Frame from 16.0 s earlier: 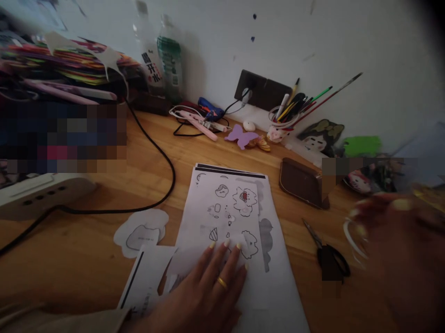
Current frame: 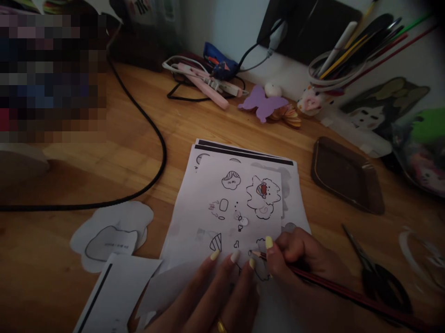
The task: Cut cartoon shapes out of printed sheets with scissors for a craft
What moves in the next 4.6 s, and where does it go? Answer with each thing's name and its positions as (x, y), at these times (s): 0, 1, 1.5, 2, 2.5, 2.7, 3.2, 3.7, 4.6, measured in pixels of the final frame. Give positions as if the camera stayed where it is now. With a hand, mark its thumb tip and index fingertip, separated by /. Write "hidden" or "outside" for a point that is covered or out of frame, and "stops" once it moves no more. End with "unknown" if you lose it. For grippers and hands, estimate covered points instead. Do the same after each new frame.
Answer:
red pencil: (341, 290) (337, 288) (352, 295) (399, 307) (373, 296) (369, 296) (370, 296) (376, 298) (376, 299)
right hand: (269, 243)/(294, 272) (267, 244)/(293, 271) (270, 244)/(295, 272) (271, 243)/(287, 263) (269, 243)/(293, 268) (269, 242)/(292, 268) (271, 245)/(293, 269) stops

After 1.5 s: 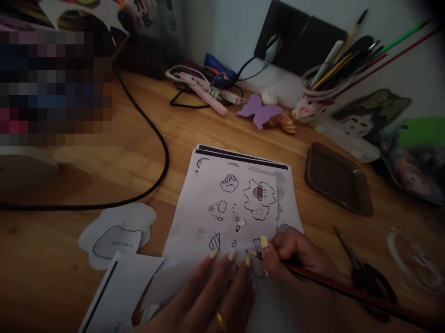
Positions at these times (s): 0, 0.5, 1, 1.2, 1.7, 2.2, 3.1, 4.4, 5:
red pencil: (337, 288) (371, 291) (353, 285) (349, 285) (351, 285) (355, 286) (355, 286) (350, 285) (350, 285)
left hand: (228, 322)/(249, 290) outside/(257, 294) outside/(256, 292) outside/(256, 293) outside/(257, 294) outside/(256, 294) outside/(256, 292) outside/(257, 294) outside/(258, 293)
right hand: (266, 243)/(288, 268) (266, 241)/(280, 260) (265, 242)/(287, 265) (265, 241)/(286, 265) (266, 244)/(287, 266) (270, 243)/(292, 267) (269, 242)/(290, 265) (266, 241)/(286, 264) (265, 240)/(286, 263)

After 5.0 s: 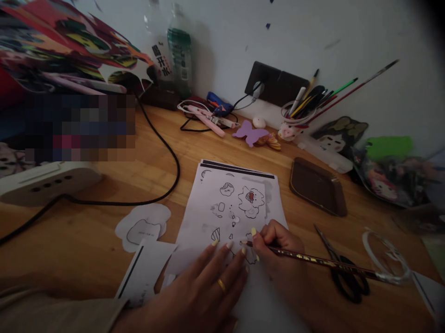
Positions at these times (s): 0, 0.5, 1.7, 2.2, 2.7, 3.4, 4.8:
red pencil: (314, 260) (325, 267) (322, 264) stops
printed cartoon sheet with cutouts: (215, 240) (215, 240) (218, 254) (209, 259) stops
black-handled scissors: (342, 265) (342, 265) (342, 265) (342, 265) (341, 263) (339, 260) (402, 313)
left hand: (238, 315)/(249, 273) (236, 315)/(248, 274) (207, 267)/(226, 250) (203, 249)/(207, 240) (204, 248)/(211, 239) (203, 242)/(207, 231) (201, 237)/(202, 239)
right hand: (254, 232)/(270, 249) (262, 230)/(277, 249) (254, 271)/(247, 247) (338, 243)/(338, 241) unknown

